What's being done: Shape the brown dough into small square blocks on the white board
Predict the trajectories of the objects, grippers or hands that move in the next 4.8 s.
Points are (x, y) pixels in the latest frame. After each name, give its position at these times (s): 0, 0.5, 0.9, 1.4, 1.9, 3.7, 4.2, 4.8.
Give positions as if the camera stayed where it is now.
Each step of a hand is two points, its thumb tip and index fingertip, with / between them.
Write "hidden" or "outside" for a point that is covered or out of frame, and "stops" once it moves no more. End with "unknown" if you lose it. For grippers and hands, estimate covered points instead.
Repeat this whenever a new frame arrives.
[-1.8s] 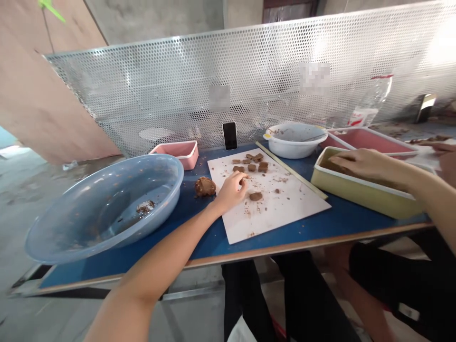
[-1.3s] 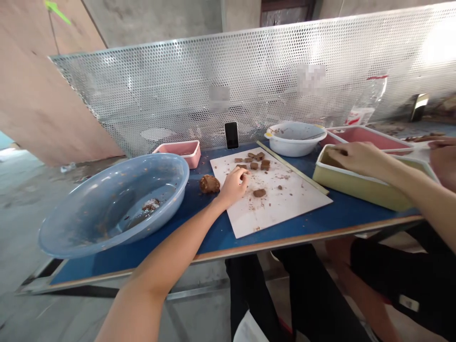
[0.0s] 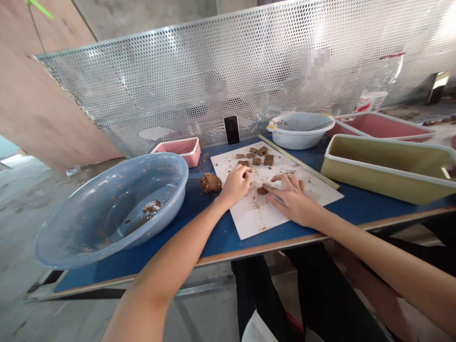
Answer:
left hand: (247, 174)/(253, 174) (247, 174)/(254, 174) (248, 174)/(254, 175) (248, 174)/(254, 175) (249, 175)/(254, 176) (262, 188)/(265, 190) (252, 196)/(272, 200) (251, 190)/(268, 193)
right hand: (268, 196)/(262, 189) (267, 200)/(259, 188) (267, 201)/(258, 193) (267, 200)/(267, 196) (261, 198)/(261, 198) (346, 141)/(348, 157) (324, 165)/(317, 168) (286, 209)/(277, 201)

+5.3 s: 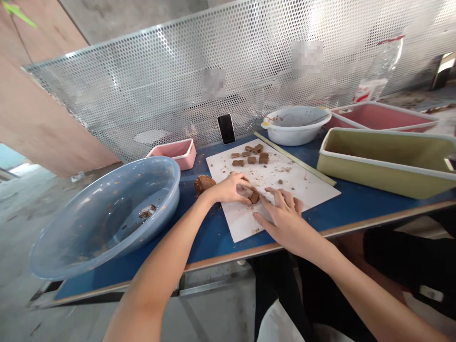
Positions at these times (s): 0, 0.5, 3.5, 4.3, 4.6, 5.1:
left hand: (251, 205)/(256, 193) (254, 205)/(255, 195) (259, 207)/(255, 196) (260, 206)/(256, 197) (259, 205)/(258, 196) (256, 195)/(257, 188)
right hand: (257, 213)/(254, 200) (252, 214)/(254, 205) (330, 138)/(338, 148) (254, 216)/(256, 199) (253, 218)/(256, 201) (263, 198)/(258, 192)

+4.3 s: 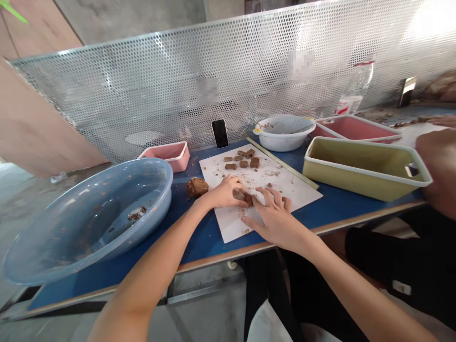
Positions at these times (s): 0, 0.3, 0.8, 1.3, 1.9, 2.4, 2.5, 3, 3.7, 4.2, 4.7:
left hand: (250, 208)/(247, 200) (249, 208)/(249, 199) (246, 198)/(248, 191) (253, 211)/(248, 198) (253, 209)/(247, 191) (252, 207)/(247, 188) (252, 206)/(248, 187) (252, 208)/(249, 192) (247, 201)/(245, 191) (252, 208)/(251, 196) (255, 206)/(248, 195)
right hand: (244, 218)/(247, 202) (244, 219)/(247, 203) (253, 200)/(248, 195) (255, 207)/(254, 204) (254, 207)/(250, 205) (253, 208)/(248, 202) (254, 210)/(248, 202) (254, 211)/(247, 203) (277, 211)/(268, 200) (338, 158)/(356, 172) (310, 158)/(307, 163)

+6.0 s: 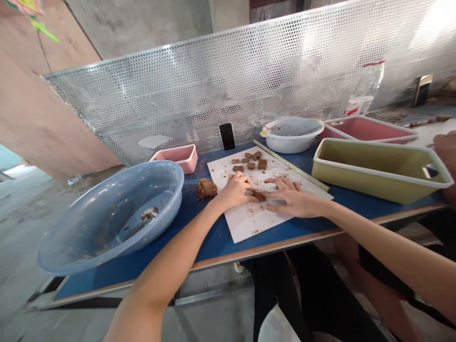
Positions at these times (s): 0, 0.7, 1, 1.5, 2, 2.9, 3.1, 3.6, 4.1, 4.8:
left hand: (261, 199)/(255, 196) (246, 180)/(249, 181) (242, 178)/(248, 179) (241, 178)/(248, 178) (238, 180)/(244, 179) (256, 200)/(255, 179) (259, 202)/(254, 180) stops
right hand: (264, 208)/(258, 198) (257, 201)/(255, 196) (259, 188)/(253, 189) (260, 198)/(249, 194) stops

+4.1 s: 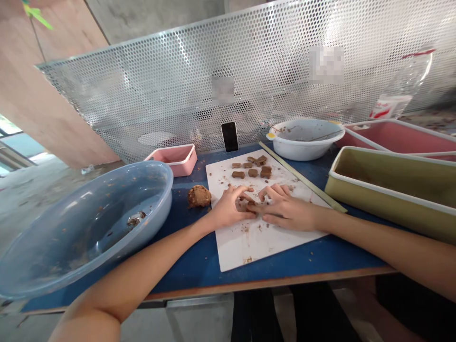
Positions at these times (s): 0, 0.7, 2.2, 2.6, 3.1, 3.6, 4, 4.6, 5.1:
left hand: (258, 219)/(254, 192) (258, 219)/(254, 192) (258, 220)/(253, 195) (258, 220)/(252, 194) (257, 219)/(253, 195) (257, 219)/(253, 195) (254, 212)/(253, 191) (242, 218)/(246, 214) (243, 221)/(249, 219)
right hand: (262, 216)/(246, 208) (262, 216)/(248, 208) (261, 217)/(247, 212) (258, 214)/(245, 209) (259, 215)/(245, 212) (264, 217)/(255, 218) (272, 188)/(260, 188) (260, 218)/(258, 206) (255, 226)/(255, 224)

